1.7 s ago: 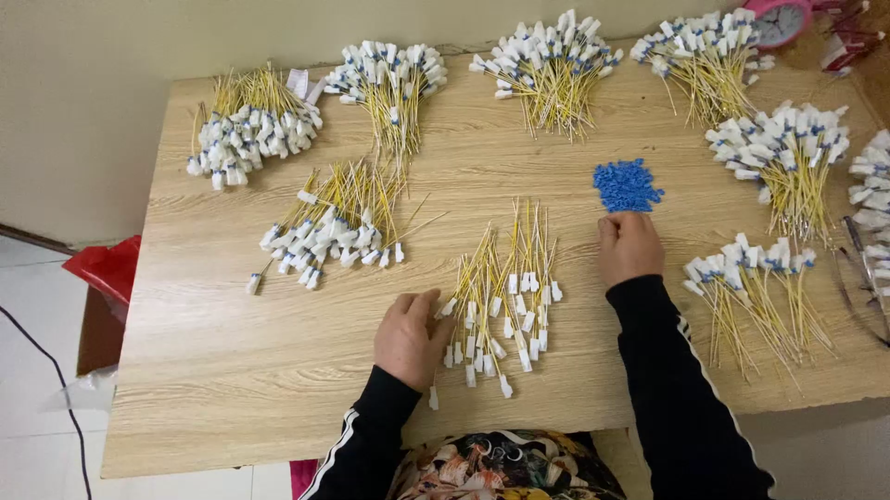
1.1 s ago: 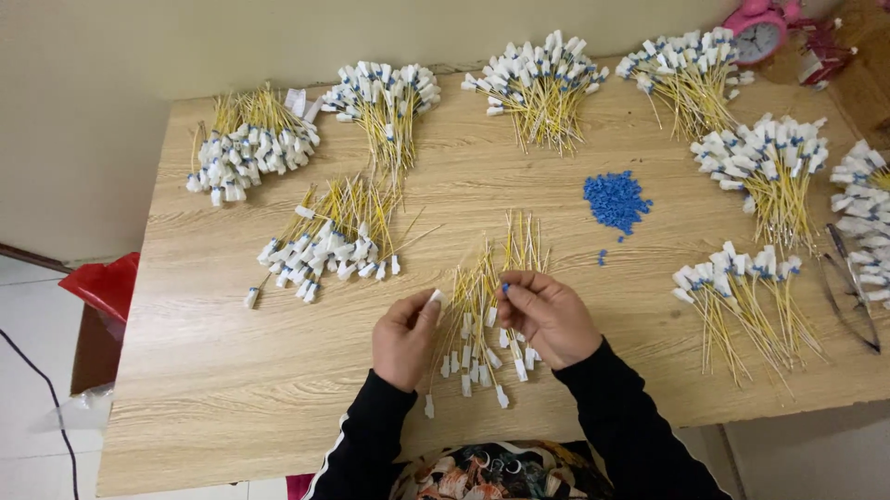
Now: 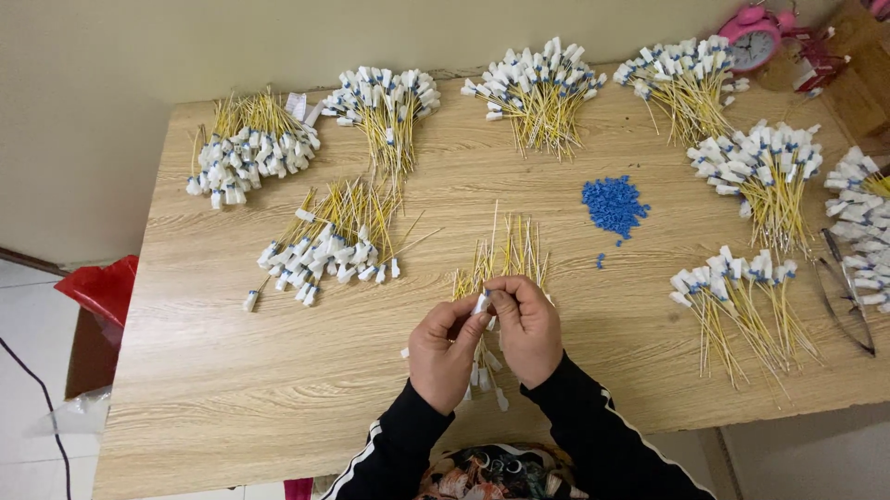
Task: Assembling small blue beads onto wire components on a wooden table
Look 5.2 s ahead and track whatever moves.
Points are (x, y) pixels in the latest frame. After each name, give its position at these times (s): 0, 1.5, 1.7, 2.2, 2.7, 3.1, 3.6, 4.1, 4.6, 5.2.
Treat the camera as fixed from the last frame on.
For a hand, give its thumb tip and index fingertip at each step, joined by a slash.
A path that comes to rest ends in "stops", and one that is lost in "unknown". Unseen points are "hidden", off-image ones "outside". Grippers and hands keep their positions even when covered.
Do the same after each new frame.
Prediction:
yellow wire with white connector: hidden (424, 344) (424, 344) (424, 340) (424, 340) (437, 321) (466, 302) (466, 307) (463, 320) (461, 311)
small blue bead: (601, 256) hidden hidden hidden hidden hidden (463, 312) (466, 312) (462, 314) (458, 313)
left hand: (483, 314)/(481, 297) (422, 338)/(414, 318) (422, 350)/(411, 329) (420, 360)/(412, 338) (412, 361)/(403, 341) (430, 347)/(432, 332) (465, 340)/(463, 309) (465, 339)/(463, 306) (465, 338)/(466, 305) (458, 336)/(460, 310)
right hand: (497, 286)/(489, 284) (598, 259)/(607, 263) (599, 263)/(610, 267) (550, 272)/(555, 265) (525, 287)/(524, 275) (472, 324)/(467, 321) (470, 319)/(461, 308) (470, 321)/(464, 305) (469, 322)/(462, 312) (473, 324)/(455, 313)

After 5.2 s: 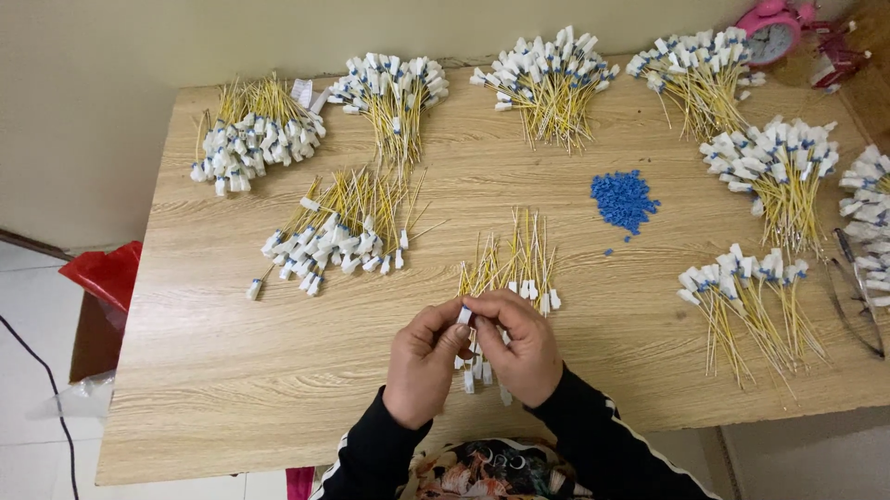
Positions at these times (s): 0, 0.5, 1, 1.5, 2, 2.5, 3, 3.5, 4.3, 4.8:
yellow wire with white connector: (469, 304) (410, 242) hidden hidden hidden hidden hidden hidden hidden hidden
yellow wire with white connector: (450, 302) (450, 302) (450, 302) (423, 280) (466, 279) (481, 278) (505, 272) (505, 273) (502, 280) (504, 281)
small blue bead: (608, 251) hidden hidden hidden (536, 274) (497, 292) stops
left hand: (465, 329)/(468, 302) (419, 273)/(409, 249) (446, 329)/(438, 309) (420, 294)/(419, 283) (459, 289)/(461, 274) (466, 293)/(467, 279) (481, 306)/(482, 293) (480, 306)/(481, 292) (484, 313)/(481, 294) (488, 319)/(483, 297)
right hand: (481, 318)/(463, 306) (581, 253)/(584, 234) (603, 249)/(615, 249) (614, 247)/(622, 253) (535, 279)/(535, 266) (497, 299)/(498, 286) (493, 300)/(492, 288) (493, 304)/(493, 288) (490, 304)/(500, 293) (493, 307)/(496, 300)

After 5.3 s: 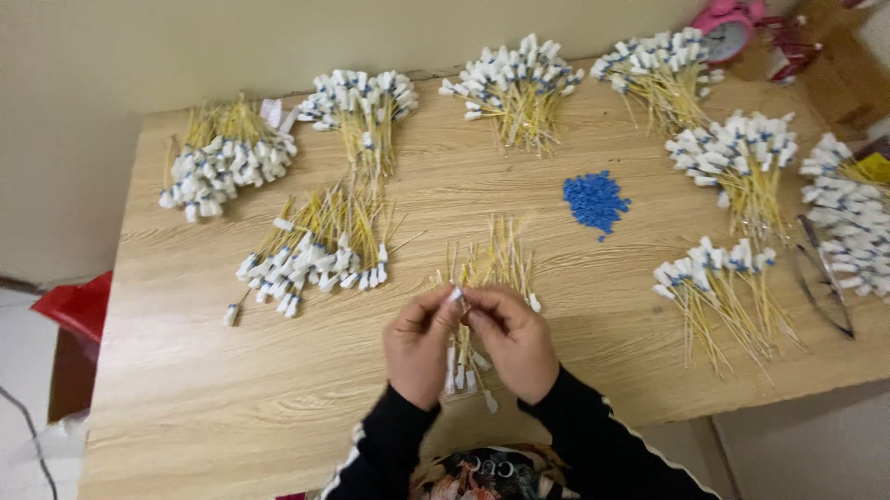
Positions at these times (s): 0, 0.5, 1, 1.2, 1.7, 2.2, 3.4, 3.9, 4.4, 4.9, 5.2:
yellow wire with white connector: (411, 346) (411, 346) (434, 339) (439, 328) (443, 309) (460, 298) (460, 300) (457, 306) (447, 289) hidden hidden
small blue bead: (601, 239) hidden hidden hidden (454, 308) (456, 305) hidden hidden hidden hidden hidden
left hand: (466, 300)/(461, 287) (402, 301)/(389, 276) (444, 355)/(432, 339) (439, 344)/(430, 330) (437, 316)/(431, 301) (446, 320)/(444, 295) (460, 326)/(457, 304) (456, 325)/(454, 306) (448, 307)/(451, 293) (387, 300)/(364, 275) (415, 356)/(403, 333)
right hand: (468, 313)/(463, 294) (593, 233)/(607, 237) (578, 257)/(578, 258) (540, 267)/(544, 259) (464, 314)/(459, 305) (466, 310)/(463, 302) (464, 309)/(462, 305) (463, 316)/(449, 305) (480, 304)/(466, 293) (613, 229)/(623, 232) (605, 224)/(618, 230)

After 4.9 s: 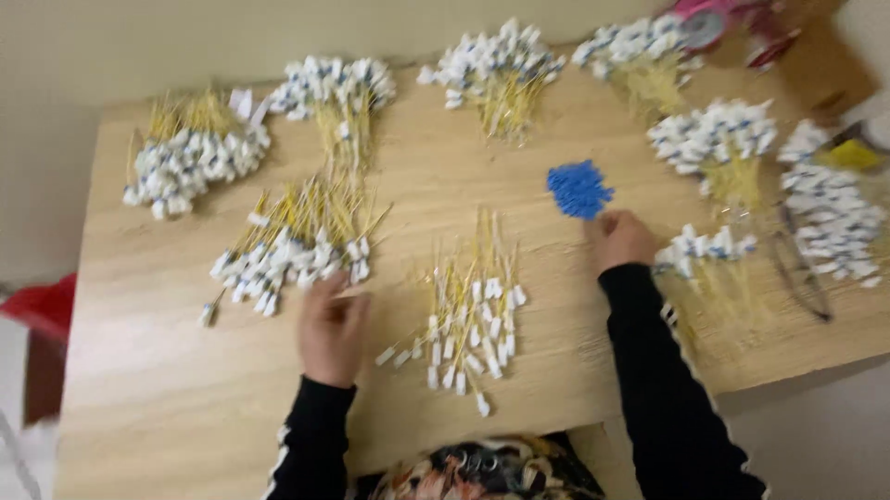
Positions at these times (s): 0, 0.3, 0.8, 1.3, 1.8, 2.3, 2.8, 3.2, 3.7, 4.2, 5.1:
yellow wire with white connector: (396, 347) (395, 345) (385, 320) (449, 293) (438, 282) (447, 295) (426, 290) hidden hidden hidden hidden
yellow wire with white connector: hidden hidden hidden hidden hidden hidden hidden (410, 317) (416, 318) (401, 317) (441, 281)
left hand: (369, 300)/(345, 276) (400, 356)/(387, 332) (379, 330)/(382, 317) (399, 311)/(410, 286) (409, 302)/(426, 285) (424, 314)/(435, 296) (423, 296)/(434, 280) (343, 284)/(292, 255) (414, 334)/(407, 323) (395, 329)/(392, 319) (415, 309)/(425, 288)
right hand: (597, 221)/(607, 224) (589, 216)/(602, 222) (555, 251)/(546, 251) (474, 301)/(466, 294) (442, 306)/(439, 298) (445, 309)/(431, 300) (446, 313)/(437, 286) (567, 224)/(565, 215) (581, 236)/(575, 221) (560, 225)/(562, 224) (448, 295)/(458, 286)

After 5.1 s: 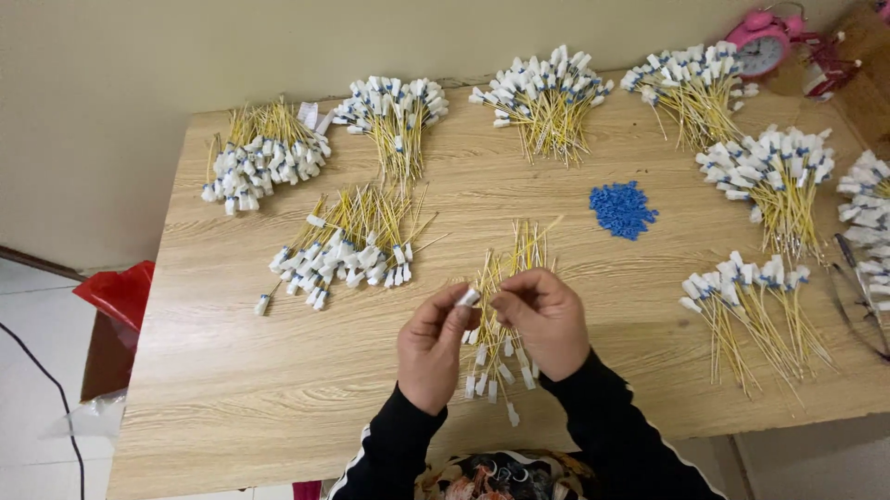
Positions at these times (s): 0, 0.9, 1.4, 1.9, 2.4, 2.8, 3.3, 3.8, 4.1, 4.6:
yellow wire with white connector: (487, 282) (502, 289) (501, 292) (498, 290) (496, 286) (493, 286) (453, 271) (393, 229) stops
left hand: (460, 307)/(470, 289) (484, 322)/(484, 302) (485, 323)/(485, 304) (480, 316)/(478, 301) (476, 311)/(479, 296) (478, 312)/(476, 298) (453, 277)/(453, 261) (424, 311)/(428, 288) (456, 368)/(444, 342) (445, 387)/(436, 356)
right hand: (493, 297)/(502, 289) (500, 310)/(497, 300) (494, 313)/(496, 303) (489, 312)/(488, 299) (495, 305)/(486, 293) (491, 306)/(481, 295) (518, 290)/(515, 271) (608, 248)/(599, 223) (610, 235)/(603, 221) (594, 220)/(603, 216)

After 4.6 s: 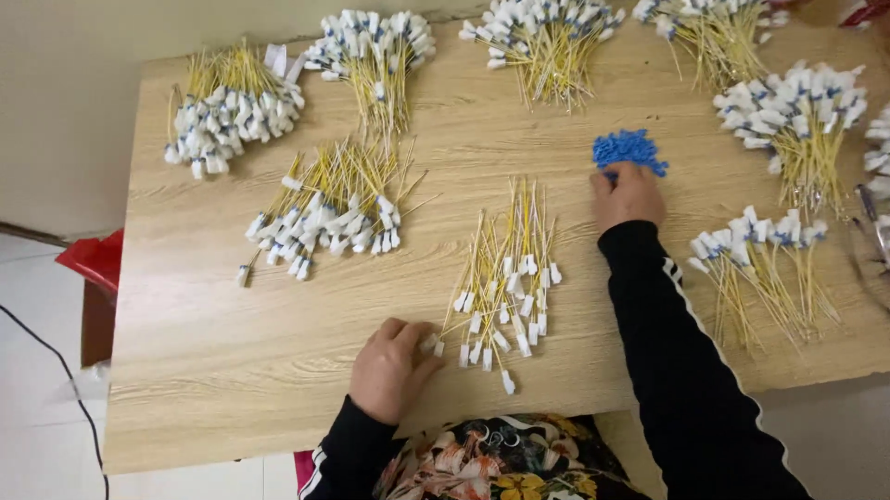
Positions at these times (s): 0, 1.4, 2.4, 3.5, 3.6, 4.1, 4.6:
yellow wire with white connector: (439, 335) (428, 303) (475, 252) (478, 269) (479, 268) (425, 226) hidden
small blue bead: hidden (574, 226) hidden (480, 267) (479, 266) (427, 226) hidden
left hand: (439, 359)/(430, 327) (424, 313)/(423, 292) (468, 269)/(468, 245) (474, 284)/(476, 268) (473, 282)/(476, 267) (423, 234)/(421, 224) (451, 318)/(443, 293)
right hand: (599, 177)/(609, 171) (604, 184)/(603, 177) (575, 228)/(577, 227) (487, 281)/(477, 265) (486, 282)/(476, 266) (533, 225)/(537, 219) (594, 190)/(601, 191)

